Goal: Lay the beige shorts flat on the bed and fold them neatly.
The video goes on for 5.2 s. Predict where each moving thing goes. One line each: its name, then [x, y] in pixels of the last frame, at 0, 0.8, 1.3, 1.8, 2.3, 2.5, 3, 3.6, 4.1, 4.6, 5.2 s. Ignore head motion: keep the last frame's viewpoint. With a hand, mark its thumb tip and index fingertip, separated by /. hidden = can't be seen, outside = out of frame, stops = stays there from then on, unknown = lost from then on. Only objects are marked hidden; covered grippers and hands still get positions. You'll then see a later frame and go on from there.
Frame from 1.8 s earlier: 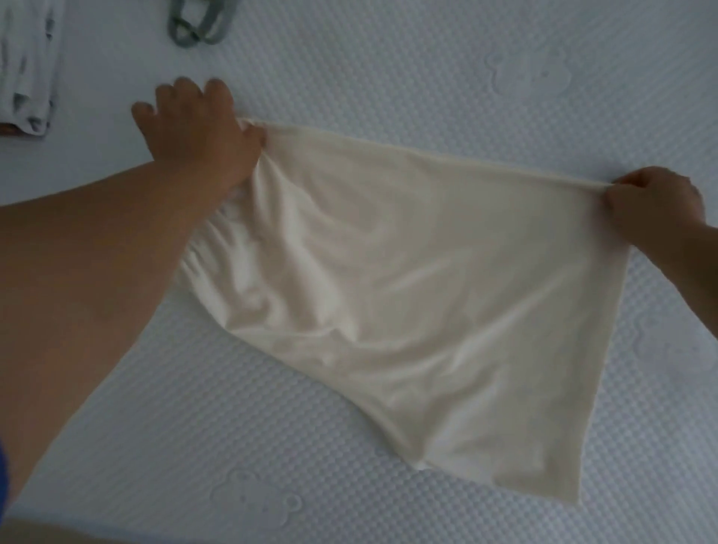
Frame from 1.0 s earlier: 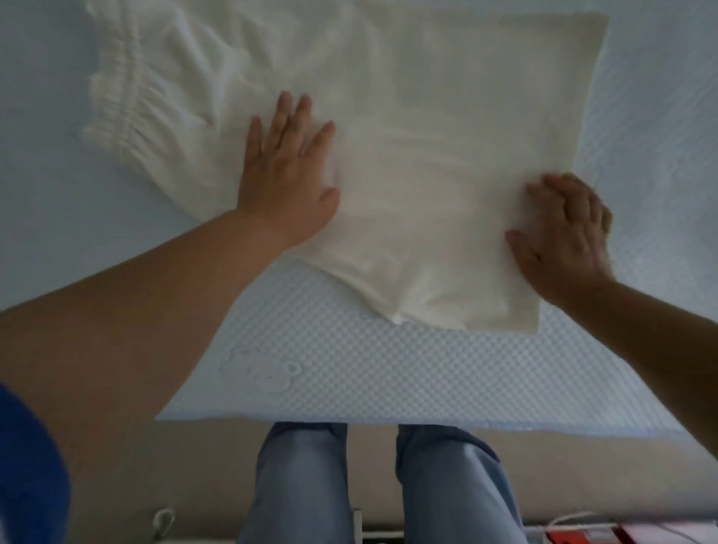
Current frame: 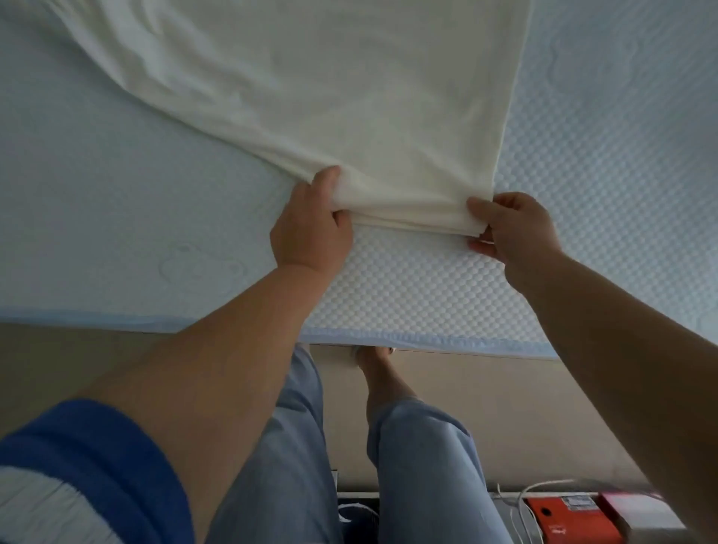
beige shorts: [325, 84] [318, 87] [318, 90] [314, 82] outside outside outside outside outside outside outside
left hand: [339, 204]/[333, 161] [338, 229]/[328, 203] [308, 220]/[317, 210] [317, 230]/[334, 198] [342, 100]/[330, 108] [353, 56]/[339, 74] [356, 7]/[339, 21] [354, 19]/[335, 33] [378, 115]/[384, 59] [196, 123]/[184, 92] [180, 70]/[183, 81]
right hand: [466, 197]/[482, 202] [447, 247]/[460, 224] [455, 236]/[459, 214] [459, 232]/[458, 219] [488, 127]/[479, 134] [501, 81]/[493, 80] [510, 35]/[509, 36] [490, 76]/[517, 28] [438, 108]/[457, 48] [385, 117]/[398, 41] [303, 132]/[314, 52]

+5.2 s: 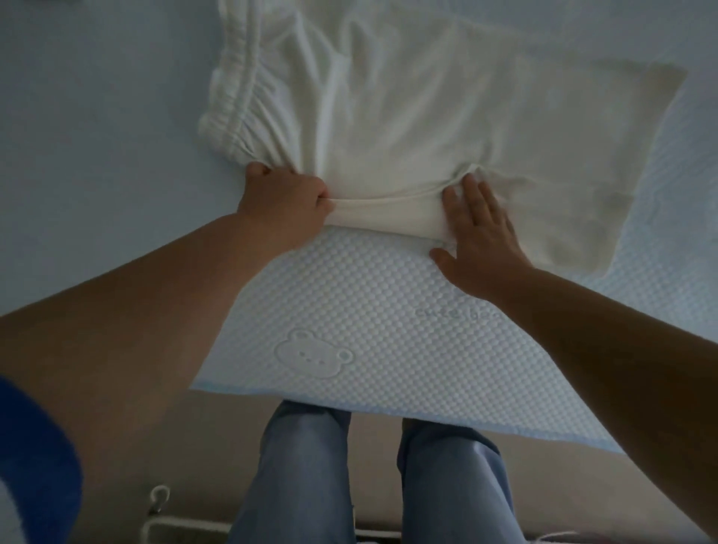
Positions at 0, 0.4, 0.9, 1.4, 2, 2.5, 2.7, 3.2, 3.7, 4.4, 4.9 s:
beige shorts: [432, 135] [428, 131] [430, 132] [426, 131] [392, 83] [376, 95] [372, 93] [370, 104] [369, 108] [427, 115] [431, 125]
left hand: [335, 189]/[327, 190] [381, 223]/[394, 192] [489, 244]/[482, 194] [527, 224]/[531, 189] [434, 66]/[466, 116] [425, 123]/[410, 121] [395, 127]/[382, 110] [368, 176]/[360, 150] [263, 105]/[268, 105] [439, 208]/[431, 156] [475, 212]/[460, 174]
right hand: [430, 247]/[451, 181] [451, 228]/[474, 177] [584, 229]/[631, 195] [598, 190]/[614, 195] [456, 121]/[485, 56] [434, 209]/[453, 170] [410, 223]/[426, 173] [402, 224]/[422, 169] [356, 209]/[367, 153] [422, 257]/[429, 213] [478, 196]/[474, 195]

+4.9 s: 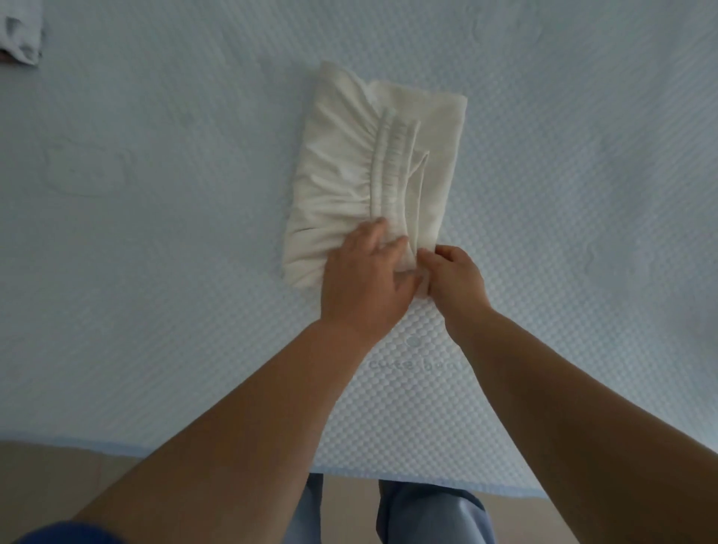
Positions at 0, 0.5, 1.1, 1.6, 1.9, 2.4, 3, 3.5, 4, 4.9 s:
beige shorts: [372, 185] [369, 166] [260, 219] [250, 250] [207, 323] outside outside outside outside outside
left hand: [416, 266]/[402, 229] [405, 188]/[400, 195] [217, 243]/[230, 261] [218, 291]/[232, 282] [138, 342]/[179, 329] unknown
right hand: [421, 249]/[420, 247] [378, 242]/[391, 206] [197, 317]/[206, 274] [273, 284]/[296, 286] [248, 331]/[263, 315] unknown

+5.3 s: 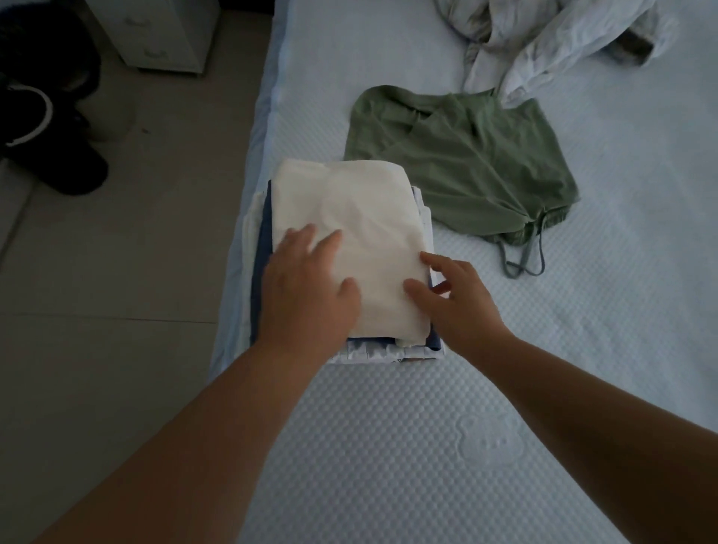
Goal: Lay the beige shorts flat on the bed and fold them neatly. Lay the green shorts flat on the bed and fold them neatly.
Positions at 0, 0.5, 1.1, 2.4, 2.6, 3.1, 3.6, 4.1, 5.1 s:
beige shorts: [350, 247] [341, 256] [341, 233] stops
green shorts: [469, 160] [465, 159] [535, 256] hidden hidden outside outside outside outside
left hand: [347, 275]/[336, 224] [406, 313]/[389, 285] [446, 328]/[427, 277] unknown
right hand: [407, 274]/[421, 247] [497, 247]/[485, 239] [570, 372]/[561, 310] unknown

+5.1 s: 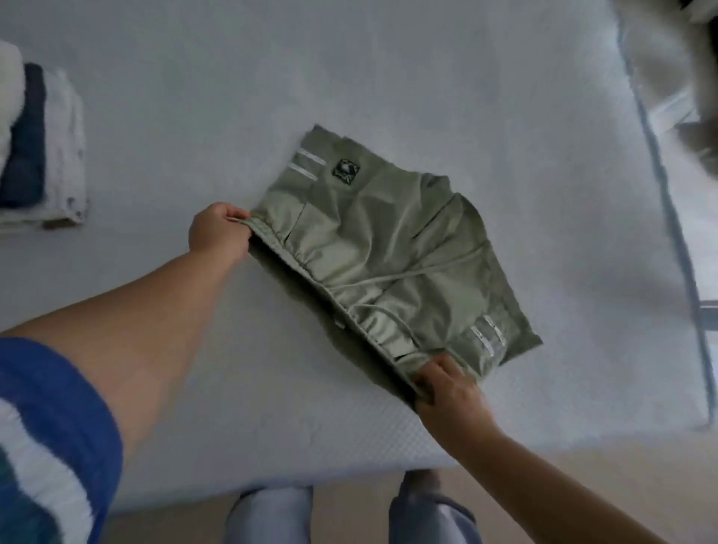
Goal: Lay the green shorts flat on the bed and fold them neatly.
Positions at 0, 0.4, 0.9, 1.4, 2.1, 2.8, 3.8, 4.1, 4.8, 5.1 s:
green shorts: [395, 258] [296, 297] [293, 311] [283, 302] [244, 252] [212, 248] [220, 250] [215, 250] [211, 248] [210, 246]
left hand: [245, 224]/[252, 215] [155, 286]/[159, 273] [261, 469]/[252, 448] [248, 439]/[252, 432] [161, 269]/[159, 273] [134, 264]/[135, 265] [197, 276]/[177, 250] [206, 287]/[194, 264] [283, 289]/[278, 281] [277, 273]/[275, 282]
right hand: [419, 390]/[413, 371] [239, 448]/[257, 439] [368, 456]/[357, 412] [359, 377]/[354, 374] [228, 194]/[222, 161] [195, 317]/[209, 277] [273, 269]/[274, 238] [306, 292]/[324, 260] [313, 250]/[318, 253] [320, 250]/[334, 266]

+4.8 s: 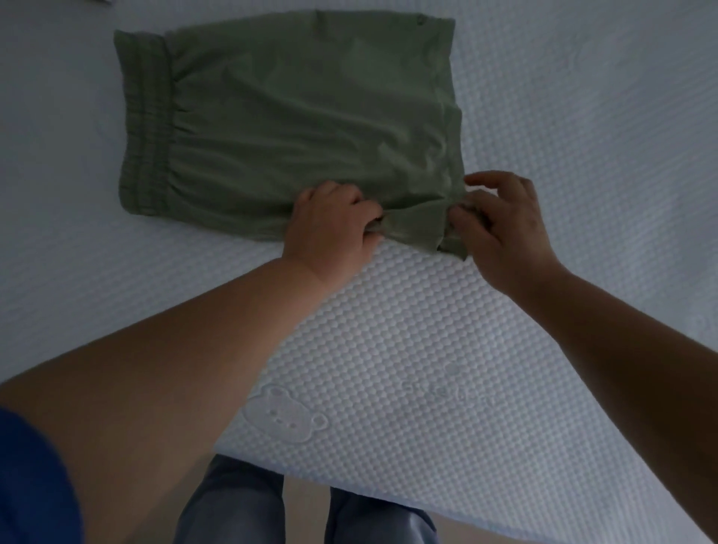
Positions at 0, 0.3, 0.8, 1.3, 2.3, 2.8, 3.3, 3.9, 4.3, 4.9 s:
green shorts: [301, 129] [303, 125] [301, 130] [299, 136] [290, 123] [280, 110] [180, 107] [179, 120] [201, 135] hidden
left hand: [373, 236]/[369, 221] [381, 212]/[367, 221] [392, 270]/[395, 271] [407, 290]/[407, 290] [388, 180]/[392, 140] [366, 128]/[361, 105] [104, 78]/[170, 113] [135, 129]/[116, 115] [147, 146]/[152, 156] unknown
right hand: [454, 205]/[448, 209] [462, 209]/[462, 239] [414, 285]/[415, 253] [441, 286]/[416, 241] [425, 132]/[460, 109] [392, 108]/[393, 92] [99, 168]/[122, 131] [170, 282]/[181, 211] [240, 152]/[274, 156] unknown

